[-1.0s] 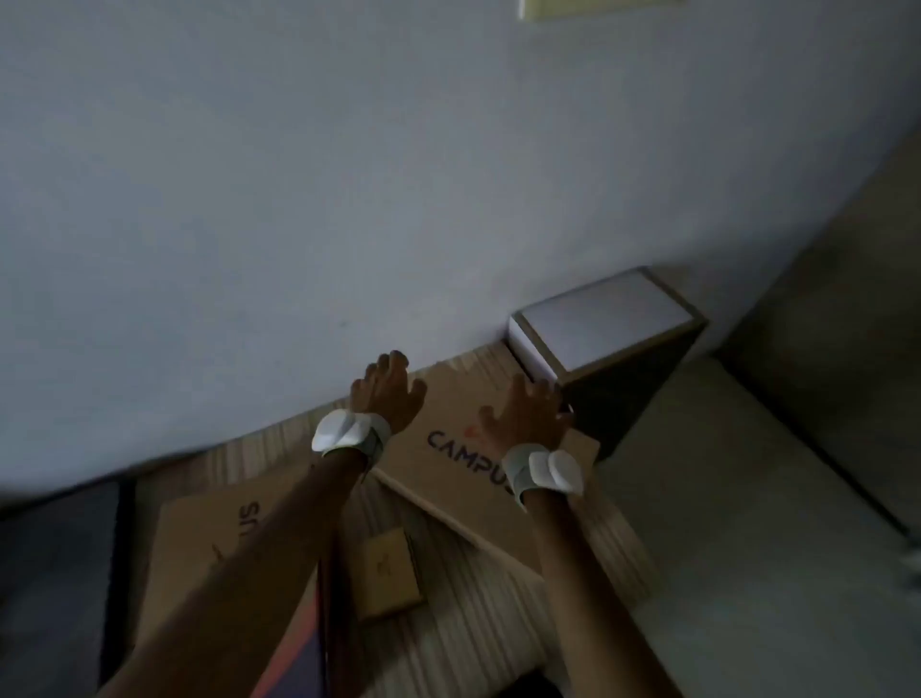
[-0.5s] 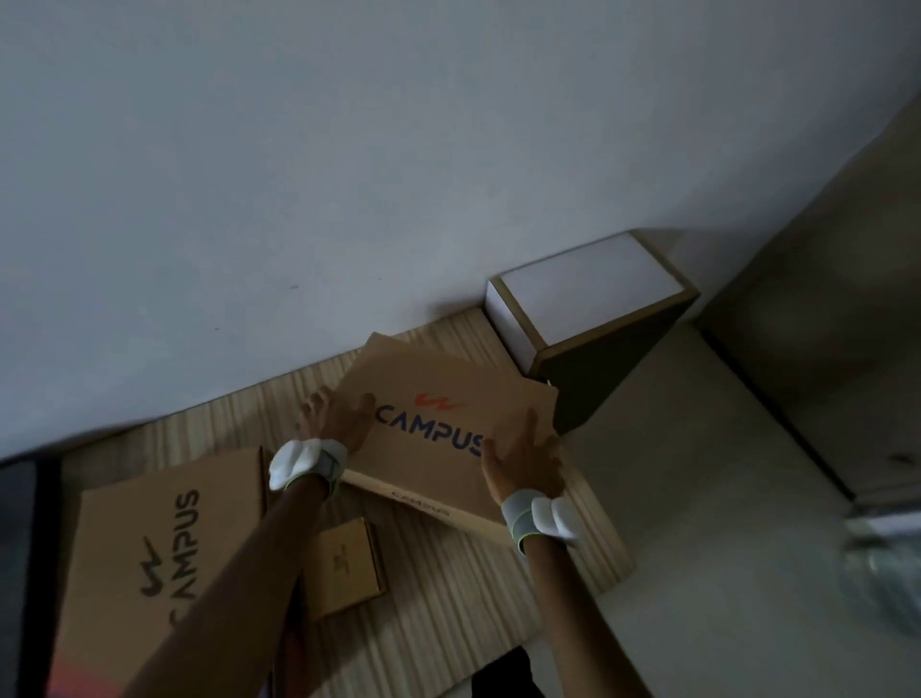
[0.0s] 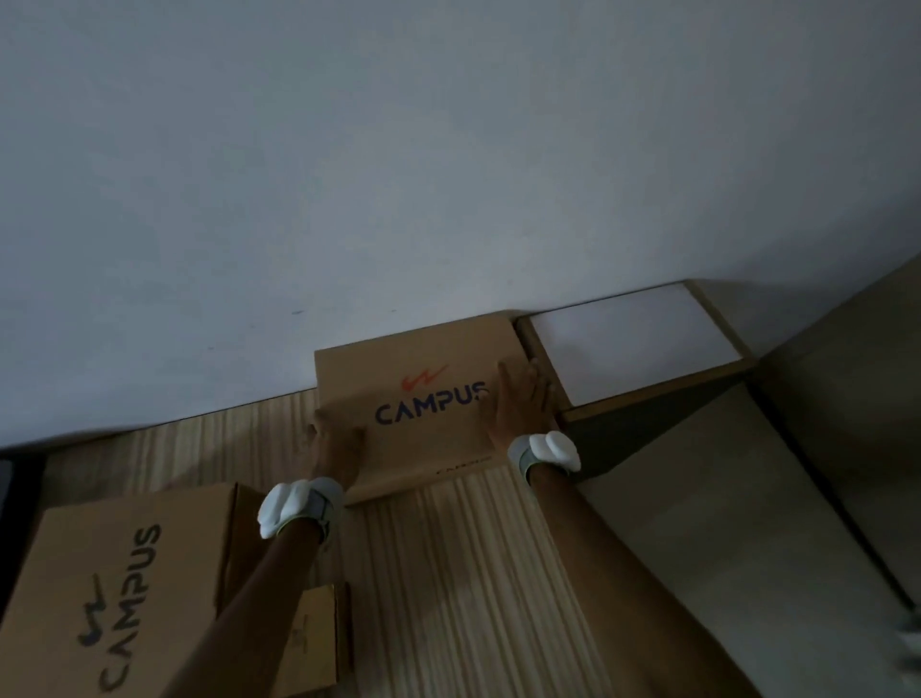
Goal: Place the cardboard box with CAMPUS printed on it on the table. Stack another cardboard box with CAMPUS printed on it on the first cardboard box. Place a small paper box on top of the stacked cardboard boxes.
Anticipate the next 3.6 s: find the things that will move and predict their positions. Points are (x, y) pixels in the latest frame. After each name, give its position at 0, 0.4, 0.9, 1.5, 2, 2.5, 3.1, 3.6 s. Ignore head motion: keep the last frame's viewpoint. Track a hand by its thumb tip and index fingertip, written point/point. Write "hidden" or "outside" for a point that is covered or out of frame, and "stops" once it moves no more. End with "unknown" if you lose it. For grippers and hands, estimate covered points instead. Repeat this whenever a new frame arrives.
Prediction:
plain brown CAMPUS cardboard box: (424, 403) (439, 401) (451, 481) stops
CAMPUS cardboard box with purple and orange pattern: (122, 612) (122, 612) (95, 674) (110, 520) (400, 380) (436, 368) (420, 388) (420, 388)
small brown paper box: (309, 638) (309, 638) (309, 638) (309, 638) (309, 638) (309, 638) (309, 638) (238, 581)
left hand: (358, 430)/(326, 417) (357, 407)/(312, 391) outside outside (312, 368)/(287, 380) (348, 357)/(333, 360) (201, 530)/(200, 517) (145, 488)/(170, 477)
right hand: (484, 393)/(506, 363) (467, 392)/(484, 351) (126, 548)/(142, 496) (182, 403)/(243, 361) (495, 331)/(540, 333) (509, 340)/(559, 332) (240, 600)/(247, 555) (184, 653)/(234, 501)

